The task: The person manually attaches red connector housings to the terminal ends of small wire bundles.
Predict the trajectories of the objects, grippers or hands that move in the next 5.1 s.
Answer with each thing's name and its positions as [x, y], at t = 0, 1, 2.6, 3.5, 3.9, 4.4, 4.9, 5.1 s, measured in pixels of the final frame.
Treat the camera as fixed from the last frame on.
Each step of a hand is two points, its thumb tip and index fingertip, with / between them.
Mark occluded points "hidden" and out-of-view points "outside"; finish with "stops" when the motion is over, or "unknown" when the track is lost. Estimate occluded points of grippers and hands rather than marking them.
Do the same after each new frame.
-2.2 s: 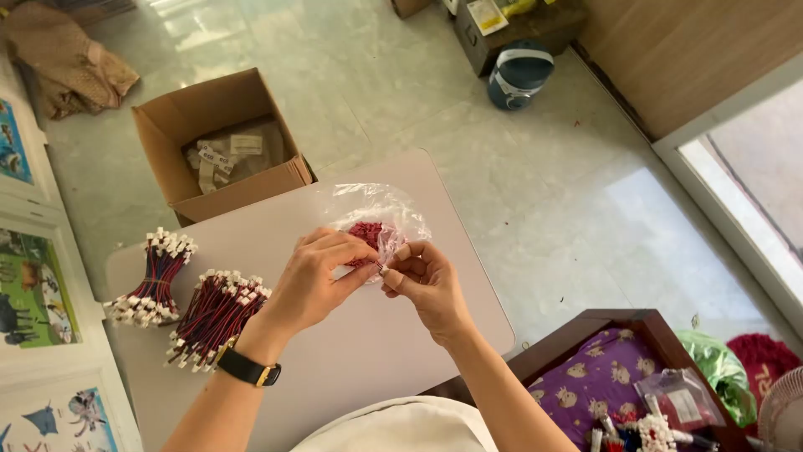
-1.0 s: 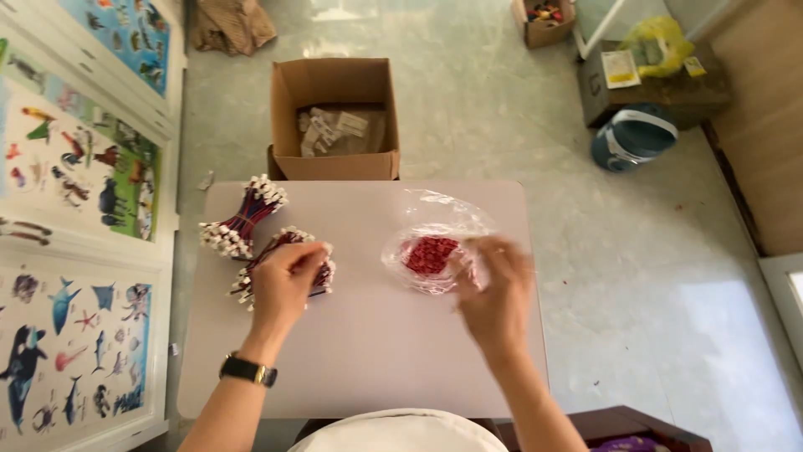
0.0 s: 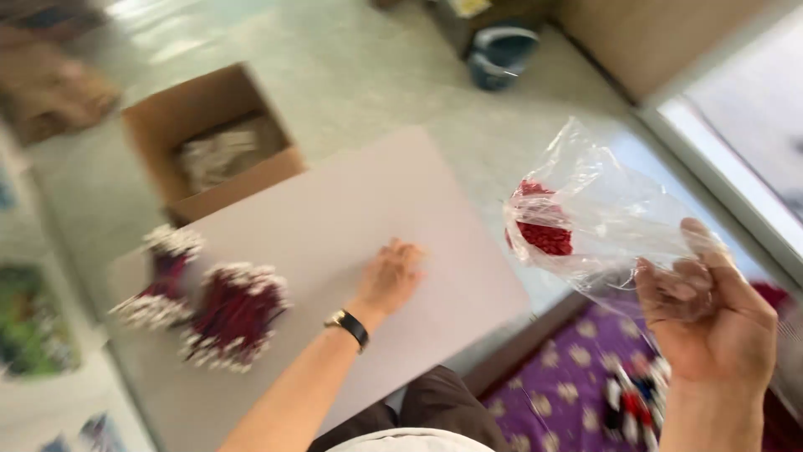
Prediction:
large clear plastic bag of red connectors: [590, 226] [557, 374] hidden hidden hidden hidden hidden hidden
small zip bag of red connectors: [765, 417] [765, 417] [519, 219] [387, 273] [403, 268] [396, 269] [399, 256] [398, 244]
white barcode label: [766, 427] [766, 427] [523, 224] [391, 280] [412, 277] [406, 269] [406, 241] [405, 232]
left hand: [416, 272]/[418, 256] [451, 397]/[454, 382] [338, 382]/[339, 368] [380, 268]/[372, 270] [409, 269]/[399, 259] [401, 268]/[399, 253] [403, 243]/[402, 241] [400, 232]/[403, 223]
right hand: [713, 259]/[691, 232] [607, 394]/[608, 394] [562, 238]/[548, 229] [446, 272]/[433, 271] [461, 266]/[460, 262] [444, 277]/[453, 259] [444, 258]/[462, 245] [441, 270]/[478, 222]

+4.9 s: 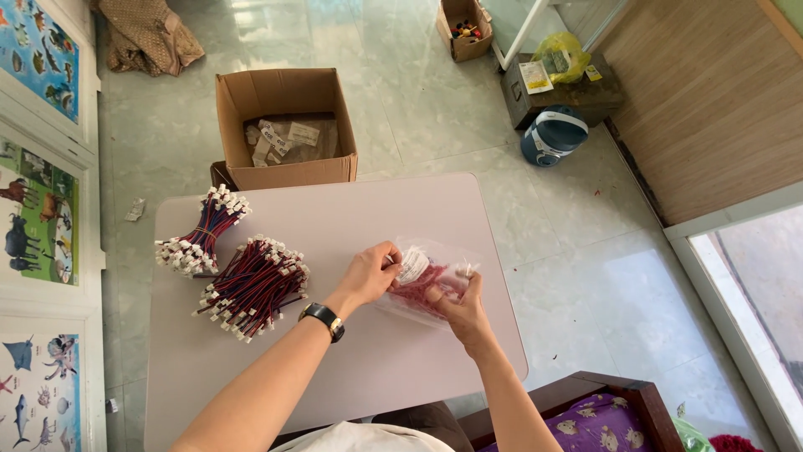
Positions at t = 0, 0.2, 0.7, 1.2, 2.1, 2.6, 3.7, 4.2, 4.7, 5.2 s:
small zip bag of red connectors: [428, 282] [429, 272] [433, 266] [432, 269] [448, 272] [460, 276] [464, 278] [471, 276] [462, 273] [471, 275]
white barcode label: [412, 265] [410, 256] [382, 261] [382, 298] [382, 298] [382, 298] [382, 298] [388, 292] [385, 291] [394, 274]
left hand: [399, 265]/[398, 264] [397, 255]/[400, 246] [366, 256]/[375, 250] [400, 276]/[407, 269] [388, 255]/[392, 248] [427, 273]/[431, 255] [398, 257]/[400, 250] [372, 304]/[370, 298] [379, 309]/[368, 299] [383, 286]/[375, 288]
right hand: [438, 285]/[457, 274] [435, 298]/[475, 253] [451, 279]/[456, 249] [454, 283]/[452, 260] [464, 285]/[463, 265] [472, 292]/[476, 271] [478, 289]/[500, 265] [426, 311]/[449, 294] [462, 280]/[513, 259] [451, 268]/[478, 247]

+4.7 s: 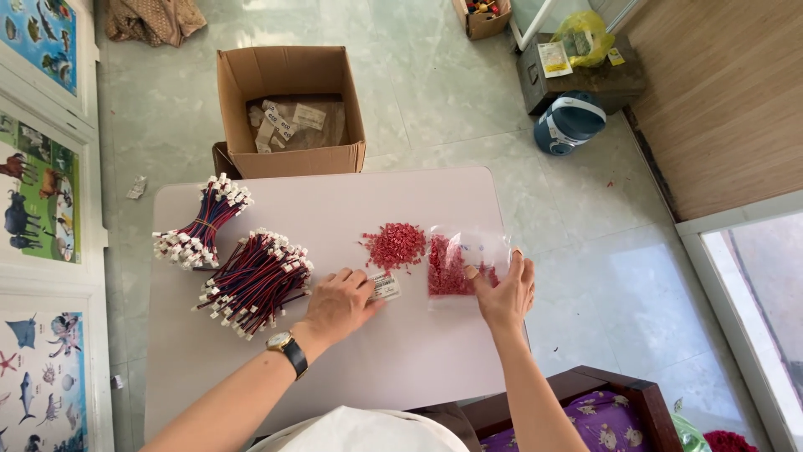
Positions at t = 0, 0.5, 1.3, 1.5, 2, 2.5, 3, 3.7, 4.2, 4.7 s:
small zip bag of red connectors: [465, 266] [474, 268] [480, 263] [481, 261] [476, 264] [484, 265] [505, 284] [686, 438] [577, 419] hidden
white barcode label: [384, 286] [393, 269] [399, 312] stops
pile of red connector housings: [395, 246] [395, 246] [395, 246] [395, 246] [395, 246] [421, 248] [456, 244] [456, 244] [456, 244] [279, 270]
left hand: [379, 303]/[367, 293] [383, 279]/[375, 281] [450, 268]/[458, 247] [452, 267]/[455, 250] [443, 250]/[446, 243] [393, 239]/[404, 235] [397, 262]/[402, 258] [455, 243]/[451, 197] [244, 296]/[218, 261] [276, 303]/[248, 257]
right hand: [466, 272]/[519, 250] [453, 260]/[482, 238] [463, 255]/[466, 257] [465, 251]/[464, 257] [463, 254]/[465, 260] [504, 255]/[494, 252] [532, 286]/[521, 285] outside [610, 425]/[600, 427] [598, 425]/[605, 428]

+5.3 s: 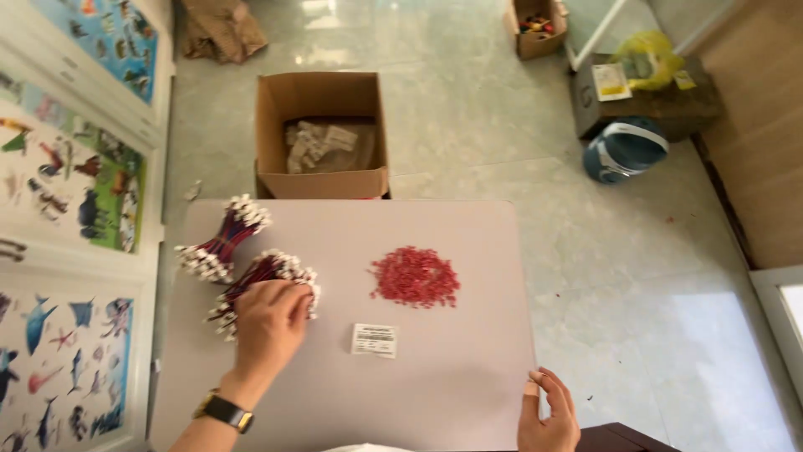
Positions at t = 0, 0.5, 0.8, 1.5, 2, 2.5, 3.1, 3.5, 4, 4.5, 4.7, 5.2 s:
white barcode label: [374, 340] [408, 328] [436, 335] stops
large bundle of wires with white plugs: [266, 289] [306, 274] [309, 303] [313, 296] [351, 346] [374, 354] stops
yellow rubber band: hidden hidden hidden [276, 331] [263, 337] [246, 343] stops
short wire with white plugs: hidden hidden hidden hidden hidden [415, 369] [412, 371] [405, 366] [405, 313] [413, 304] [412, 304] [401, 294]
left hand: [317, 301]/[315, 286] [328, 316]/[315, 245] [344, 313]/[276, 269] [281, 355]/[267, 329] [267, 327]/[259, 316] [391, 269]/[390, 268] [374, 273]/[373, 272] [377, 270]/[373, 270] [395, 294]/[397, 292] [409, 306]/[413, 299] [410, 304]/[413, 296] [405, 302]/[406, 295]
right hand: [529, 380]/[533, 372] [428, 352]/[419, 335] [393, 340]/[405, 307] [350, 328]/[318, 268] [387, 369]/[373, 314] [427, 385]/[432, 376] [434, 375]/[429, 368] [420, 371]/[423, 370] [433, 311]/[430, 316] [425, 300]/[416, 305] [424, 298]/[416, 303] [413, 297]/[404, 301]

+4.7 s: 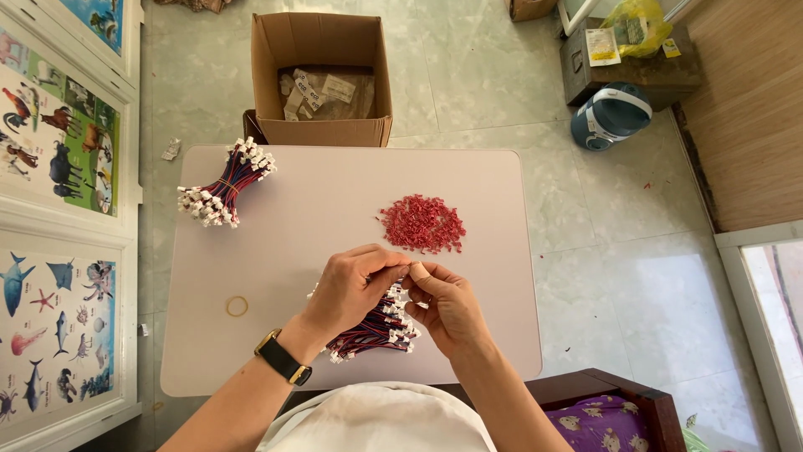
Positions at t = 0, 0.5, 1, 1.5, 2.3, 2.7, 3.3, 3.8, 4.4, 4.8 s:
short wire with white plugs: [405, 270] [394, 261] [376, 218] [387, 228] [380, 226] [381, 237] [370, 229] [361, 215] [382, 218] [388, 230]
short wire with white plugs: hidden hidden [395, 285] [384, 256] [402, 240] [399, 243] [402, 244] hidden hidden hidden
short wire with white plugs: hidden hidden hidden hidden hidden hidden hidden hidden [385, 276] [395, 250]
left hand: [403, 269]/[407, 261] [399, 268]/[399, 262] [380, 221]/[379, 216] [398, 243]/[397, 239] [397, 239]/[399, 232] [395, 245]/[397, 239] [395, 243]/[400, 239] [367, 218]/[366, 230] [381, 223]/[376, 219] [395, 232]/[387, 237]
right hand: [417, 266]/[409, 271] [406, 264]/[397, 269] [409, 289]/[409, 282] [407, 242]/[402, 250] [412, 239]/[407, 238] [409, 239]/[402, 244] [410, 239]/[405, 247] [391, 279]/[391, 266] [404, 276]/[404, 271] [406, 246]/[401, 249]

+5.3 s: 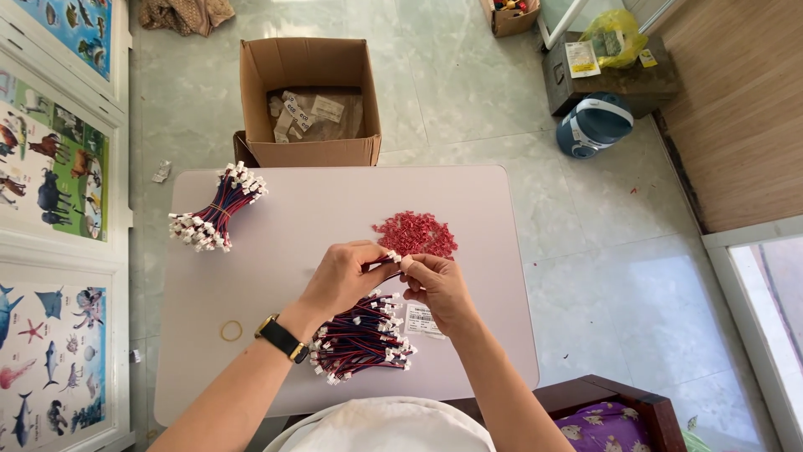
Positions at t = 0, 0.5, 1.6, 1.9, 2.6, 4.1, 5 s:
short wire with white plugs: [380, 260] [381, 263] [374, 222] [379, 221] [374, 228] [377, 246] [378, 252]
short wire with white plugs: hidden hidden hidden [372, 297] [376, 276] [401, 256] [400, 259]
left hand: [395, 266]/[393, 259] [395, 268]/[387, 263] [376, 229]/[371, 225] [374, 227]/[374, 220] [373, 235]/[367, 231] [394, 254]/[397, 245] [394, 258]/[398, 254]
right hand: [407, 260]/[401, 265] [407, 262]/[402, 269] [368, 316]/[372, 313] [385, 297]/[384, 293] [402, 262]/[396, 267] [413, 253]/[409, 249] [409, 252]/[399, 259]

